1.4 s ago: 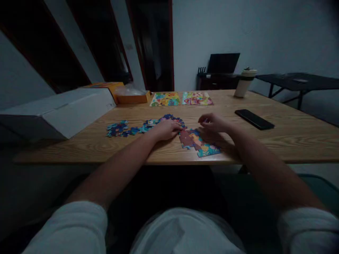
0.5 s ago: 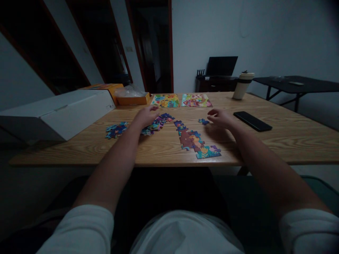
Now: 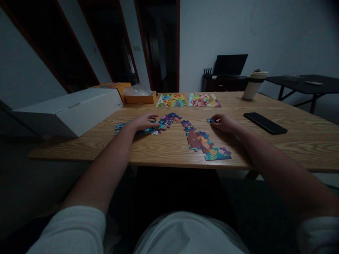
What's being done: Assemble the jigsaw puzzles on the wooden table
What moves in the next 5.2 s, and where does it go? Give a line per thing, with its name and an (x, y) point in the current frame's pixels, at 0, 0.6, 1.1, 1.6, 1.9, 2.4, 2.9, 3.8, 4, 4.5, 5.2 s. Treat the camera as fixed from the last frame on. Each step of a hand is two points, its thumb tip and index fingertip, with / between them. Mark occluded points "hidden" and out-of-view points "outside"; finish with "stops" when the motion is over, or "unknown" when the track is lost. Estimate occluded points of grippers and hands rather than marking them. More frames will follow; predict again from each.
purple puzzle piece with red figure: hidden (180, 118) (187, 121) (186, 124) (185, 125) hidden hidden (188, 132) (187, 131) (186, 130) (184, 128)
left hand: (160, 125)/(160, 117) (183, 121)/(177, 120) (189, 124)/(187, 120) (185, 126)/(187, 123) (188, 128)/(188, 125) (190, 128)/(188, 126) (190, 129)/(188, 127) (185, 139)/(196, 132) (184, 138)/(194, 131) (190, 140)/(190, 131) (190, 137)/(185, 132)
right hand: (211, 124)/(211, 121) (198, 139)/(195, 126) (199, 136)/(197, 126) (200, 136)/(197, 126) (200, 137)/(196, 127) (200, 136)/(197, 127) (200, 136)/(197, 127) (202, 131)/(200, 123) stops

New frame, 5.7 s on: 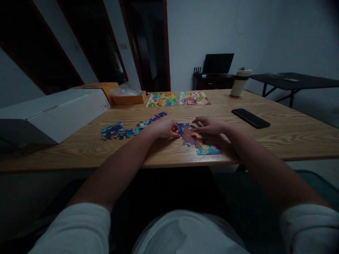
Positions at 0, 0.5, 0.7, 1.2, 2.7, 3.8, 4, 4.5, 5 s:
partly assembled bear puzzle: (199, 141) (199, 141) (199, 141) (199, 141) (190, 135) (193, 138) stops
left hand: (180, 137)/(176, 135) (180, 138)/(183, 139) stops
right hand: (193, 131)/(191, 124) (194, 131)/(191, 125) (193, 131)/(191, 125) (193, 131)/(191, 125) (195, 123)/(190, 113) (202, 115)/(201, 111) (196, 119)/(190, 116) (201, 123)/(199, 119) (199, 125)/(197, 123)

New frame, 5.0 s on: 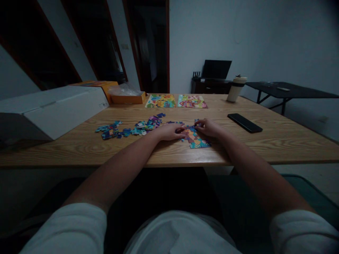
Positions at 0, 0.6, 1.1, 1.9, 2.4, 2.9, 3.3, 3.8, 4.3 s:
dark blue puzzle piece: (198, 124) (196, 127) (196, 131) (196, 131) (196, 131) (196, 131) hidden hidden hidden
blue puzzle piece with light patch: hidden hidden (199, 121) (209, 121) (207, 121) (207, 122) (197, 124) stops
blue and orange puzzle piece: hidden hidden hidden hidden (105, 130) (156, 127) (189, 124) (191, 128) (190, 128)
left hand: (186, 137)/(186, 130) (185, 137)/(184, 132) (182, 139)/(183, 133) (165, 109)/(166, 105) (107, 136)/(113, 130) unknown
right hand: (196, 128)/(194, 126) (195, 128)/(195, 127) (200, 124)/(202, 119) (207, 123)/(211, 121) (208, 125)/(210, 125) (207, 124)/(209, 122) (195, 120)/(193, 119) (193, 125)/(194, 126) (194, 125)/(197, 126)

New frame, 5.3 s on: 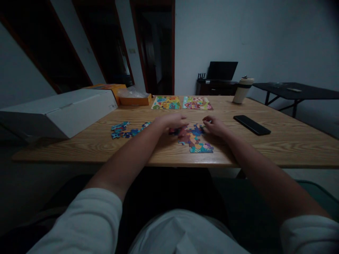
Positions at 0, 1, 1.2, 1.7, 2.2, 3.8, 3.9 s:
dark navy puzzle piece: hidden (154, 120) (153, 113) (170, 121) (169, 121) hidden hidden
left hand: (187, 126)/(186, 119) (161, 128)/(163, 117) (160, 118)/(158, 108) (175, 130)/(177, 116) (174, 129)/(176, 114) (133, 128)/(135, 124) (139, 128)/(141, 122)

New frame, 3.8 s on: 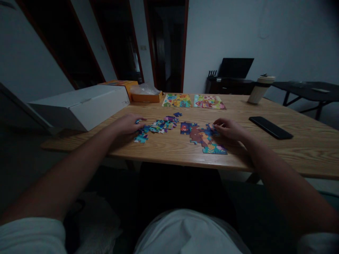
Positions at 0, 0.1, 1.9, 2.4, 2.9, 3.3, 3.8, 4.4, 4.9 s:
blue puzzle piece with turquoise swirls: hidden hidden hidden hidden (136, 134) (179, 129) (183, 132) (186, 139) (186, 138)

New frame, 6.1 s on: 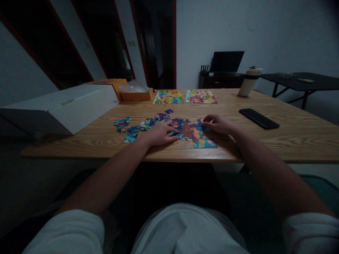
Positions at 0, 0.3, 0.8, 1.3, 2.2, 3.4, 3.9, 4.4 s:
blue puzzle piece with turquoise swirls: (179, 135) (179, 135) (180, 135) (188, 142) stops
turquoise puzzle piece: (129, 139) (129, 139) (129, 139) (129, 139) hidden (153, 153) (171, 138) (179, 138)
left hand: (178, 139)/(180, 134) (179, 138)/(179, 134) (179, 135)/(175, 135) (188, 148)/(191, 146) (162, 128)/(167, 120) (153, 163)/(155, 153) (171, 141)/(166, 142) (174, 139)/(180, 137)
right hand: (203, 124)/(203, 124) (204, 123)/(204, 125) (204, 123)/(203, 125) (203, 124)/(203, 124) (200, 125)/(199, 120) (203, 119)/(198, 115) (203, 117)/(198, 115) (204, 116)/(201, 115)

